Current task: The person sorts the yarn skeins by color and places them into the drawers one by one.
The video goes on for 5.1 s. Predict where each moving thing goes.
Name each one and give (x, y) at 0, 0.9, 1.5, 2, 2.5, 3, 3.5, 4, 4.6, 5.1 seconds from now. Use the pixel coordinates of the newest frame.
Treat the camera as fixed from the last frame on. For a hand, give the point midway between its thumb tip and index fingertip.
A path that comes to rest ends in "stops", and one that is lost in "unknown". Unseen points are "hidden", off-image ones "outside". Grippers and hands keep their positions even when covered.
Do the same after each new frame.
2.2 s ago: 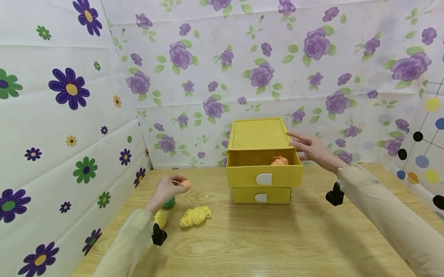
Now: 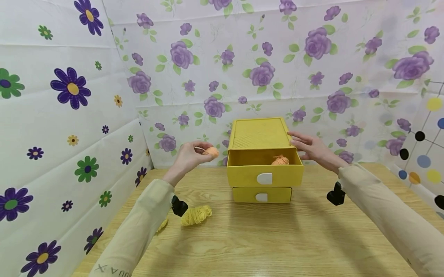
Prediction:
small orange yarn ball: (212, 152) (227, 148) (241, 149) (245, 150) hidden hidden hidden hidden hidden hidden
left hand: (211, 151) (227, 147) (240, 148) (243, 149) (242, 147) (246, 148) (248, 152) (250, 165) (253, 177) (254, 178)

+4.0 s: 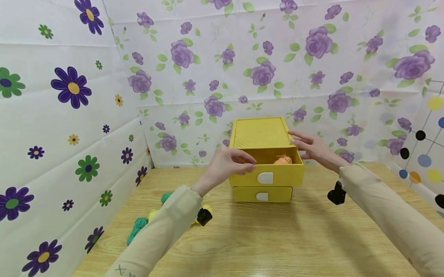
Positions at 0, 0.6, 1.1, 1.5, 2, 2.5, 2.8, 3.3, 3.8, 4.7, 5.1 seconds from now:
top yellow drawer: (266, 170) (266, 170) (266, 170) (266, 170) (265, 170) (264, 167) (264, 164) (263, 161) stops
left hand: (251, 164) (254, 176) (255, 178) (256, 178) (255, 176) (255, 171) (255, 167) (254, 162) (254, 159) (252, 163) (252, 171)

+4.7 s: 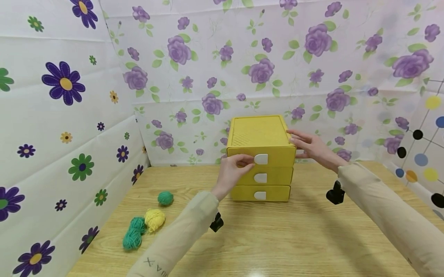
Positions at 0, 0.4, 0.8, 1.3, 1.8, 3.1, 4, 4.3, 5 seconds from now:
middle yellow drawer: (261, 177) (261, 177) (261, 177) (261, 177) (261, 176) (262, 180) (263, 184) (263, 185) (264, 188)
left hand: (251, 162) (250, 171) (251, 176) (252, 176) (252, 176) (253, 181) (254, 187) (254, 188) (255, 193)

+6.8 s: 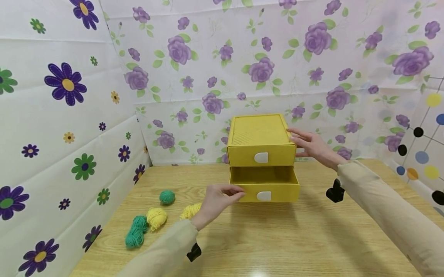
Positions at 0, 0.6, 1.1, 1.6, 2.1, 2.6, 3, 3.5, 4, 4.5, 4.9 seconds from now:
left hand: (241, 191) (222, 180) (209, 181) (200, 187) (194, 191) (194, 197) (195, 201) (196, 203) (198, 208) (197, 206) (196, 202)

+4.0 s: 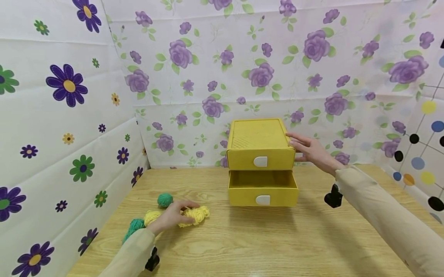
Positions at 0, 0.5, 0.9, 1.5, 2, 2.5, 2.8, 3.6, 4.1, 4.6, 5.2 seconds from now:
long yellow yarn skein: (194, 215) (194, 214) (195, 210) (197, 204) (199, 198) (201, 191) (201, 188) (209, 180) (220, 176) (231, 174) (245, 173)
left hand: (196, 211) (195, 209) (195, 205) (198, 198) (200, 194) (201, 187) (201, 185) (208, 178) (219, 175) (228, 172) (242, 170)

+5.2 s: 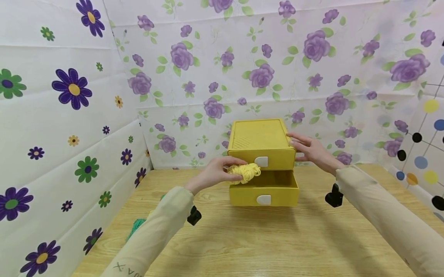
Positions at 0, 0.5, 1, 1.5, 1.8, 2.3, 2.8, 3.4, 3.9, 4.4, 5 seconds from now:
long yellow yarn skein: (245, 172) (253, 172) (259, 170) (269, 170) (275, 173) (277, 175) (267, 185) stops
left hand: (242, 170) (252, 170) (258, 166) (267, 167) (274, 170) (277, 171) (275, 170) (266, 168) (252, 167) (230, 168) (212, 171)

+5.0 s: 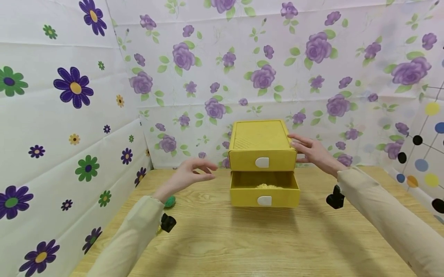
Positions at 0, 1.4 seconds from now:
left hand: (213, 172) (176, 192)

